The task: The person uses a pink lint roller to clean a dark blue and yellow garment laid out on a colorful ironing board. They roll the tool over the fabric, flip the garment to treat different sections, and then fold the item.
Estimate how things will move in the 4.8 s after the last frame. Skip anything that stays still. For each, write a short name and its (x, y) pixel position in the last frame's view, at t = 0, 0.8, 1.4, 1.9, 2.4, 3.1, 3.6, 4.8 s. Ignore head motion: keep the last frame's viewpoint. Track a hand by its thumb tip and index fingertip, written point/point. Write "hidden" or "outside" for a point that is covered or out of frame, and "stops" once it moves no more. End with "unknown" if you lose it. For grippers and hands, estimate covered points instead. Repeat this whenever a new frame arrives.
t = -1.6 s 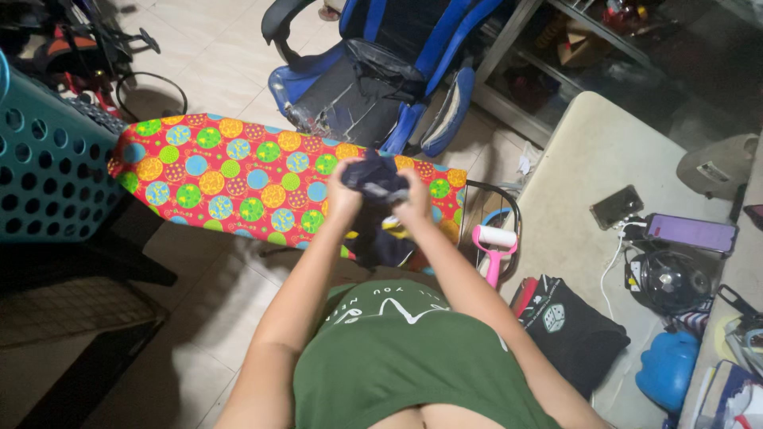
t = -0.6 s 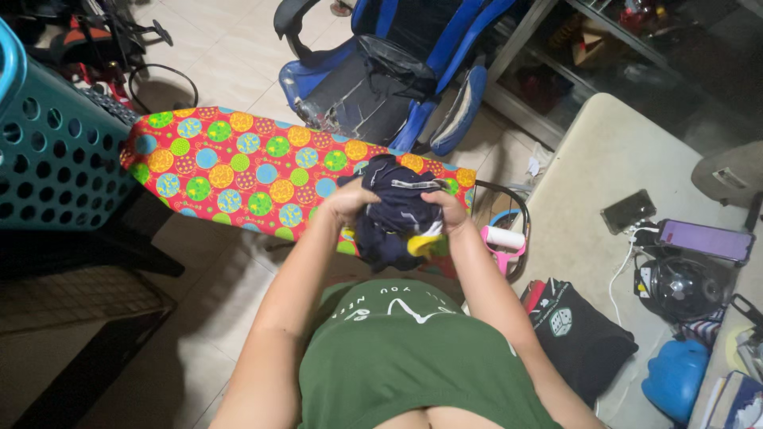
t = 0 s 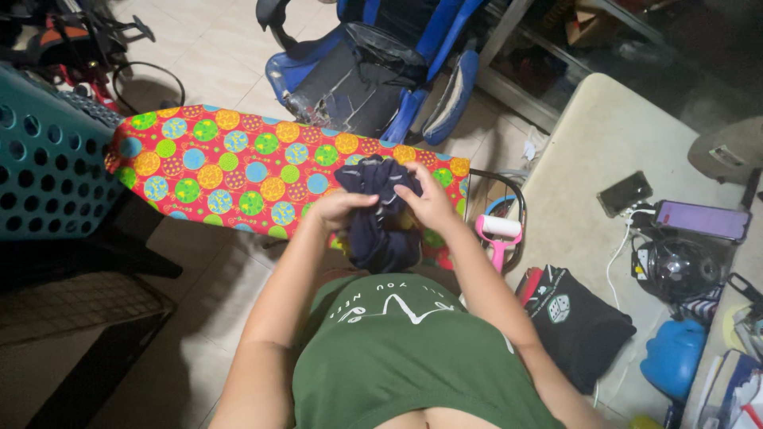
dark blue and yellow shirt: (381, 212) (374, 213) (401, 200) (399, 213) (410, 229) (382, 207) (346, 154) (362, 170)
left hand: (374, 198)/(386, 194) (367, 178)/(372, 168) (350, 189)/(363, 176) (438, 251)/(449, 218) (361, 224)/(353, 204) (226, 189)/(240, 182) (261, 100)/(256, 84) (337, 207)/(334, 211)
right hand: (398, 190)/(403, 169) (400, 208)/(412, 175) (468, 160)/(464, 145) (410, 208)/(410, 203) (355, 226)/(354, 218) (558, 170)/(536, 157) (509, 188)/(507, 191) (430, 214)/(439, 203)

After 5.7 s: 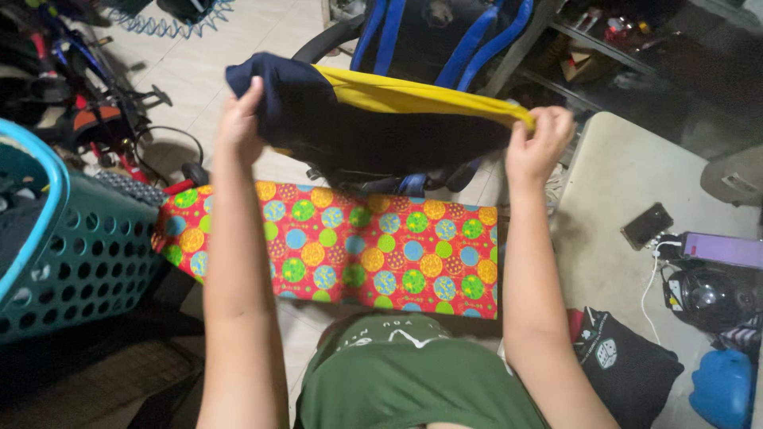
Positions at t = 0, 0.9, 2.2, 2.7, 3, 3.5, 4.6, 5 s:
dark blue and yellow shirt: (381, 122) (369, 253) (385, 230) (387, 200) (405, 194) (401, 164) (370, 236) (366, 236)
left hand: (256, 78)/(267, 72) (277, 335)/(279, 339) (301, 251)/(281, 242) (263, 187)/(261, 185) (234, 161)/(221, 128) (243, 99)/(252, 104) (250, 277)/(240, 276) (249, 285)/(235, 278)
right hand: (517, 127)/(529, 120) (477, 316)/(467, 300) (461, 282)/(465, 268) (522, 200)/(518, 199) (584, 176)/(570, 167) (538, 151)/(541, 131) (478, 278)/(489, 254) (469, 294)/(488, 269)

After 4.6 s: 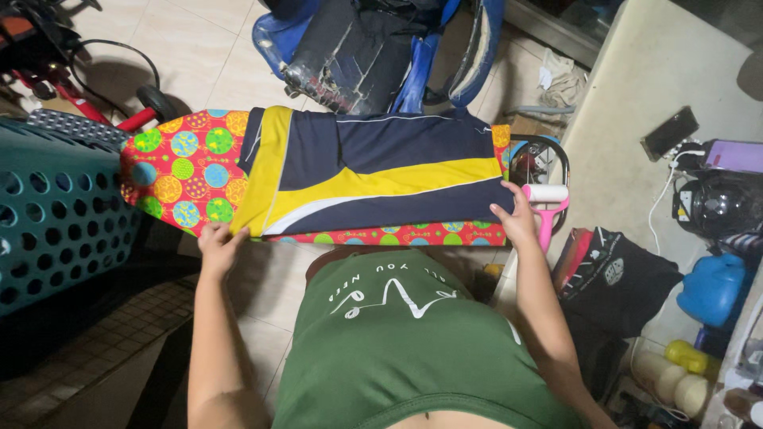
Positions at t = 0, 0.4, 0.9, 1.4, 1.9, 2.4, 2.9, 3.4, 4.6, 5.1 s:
dark blue and yellow shirt: (372, 174) (368, 174) (368, 176) (361, 176) (371, 173) (370, 174) (358, 173) (363, 161) (377, 179) (369, 169)
left hand: (247, 231)/(236, 230) (249, 239)/(232, 233) (334, 233)/(316, 201) (326, 229)/(306, 203) (272, 216)/(244, 203) (268, 188)/(258, 182) (262, 206)/(256, 200) (276, 210)/(271, 204) (268, 101)/(263, 108) (251, 116)/(252, 117)
right hand: (490, 208)/(502, 183) (481, 225)/(499, 198) (472, 207)/(476, 202) (419, 200)/(421, 178) (468, 195)/(476, 169) (278, 190)/(245, 175) (338, 114)/(337, 100) (469, 184)/(462, 176) (471, 114)/(472, 109) (504, 142)/(502, 140)

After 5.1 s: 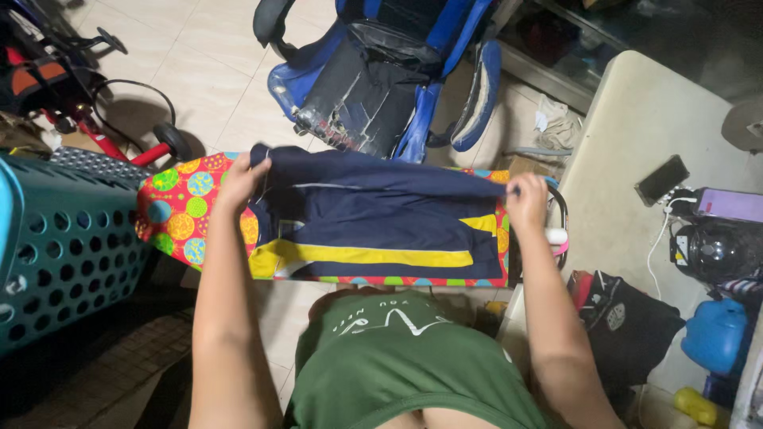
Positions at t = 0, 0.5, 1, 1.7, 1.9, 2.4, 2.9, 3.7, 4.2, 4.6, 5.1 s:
dark blue and yellow shirt: (379, 217) (379, 240) (384, 244) (376, 242) (371, 242) (370, 241) (369, 237) (375, 237) (378, 234) (367, 235) (339, 233)
left hand: (268, 165)/(268, 165) (280, 259)/(264, 248) (304, 260)/(305, 246) (287, 268)/(289, 262) (289, 270)/(289, 266) (258, 210)/(242, 201) (241, 205)/(234, 199) (334, 230)/(331, 228) (385, 248)/(380, 218) (390, 246)/(380, 212) (366, 238)/(355, 222)
right hand: (512, 194)/(510, 193) (497, 256)/(490, 256) (302, 251)/(283, 243) (469, 244)/(467, 227) (464, 255)/(459, 243) (469, 246)/(503, 230) (474, 236)/(480, 228) (459, 225)/(468, 217) (473, 242)/(490, 230) (460, 232)/(471, 219) (414, 232)/(425, 219)

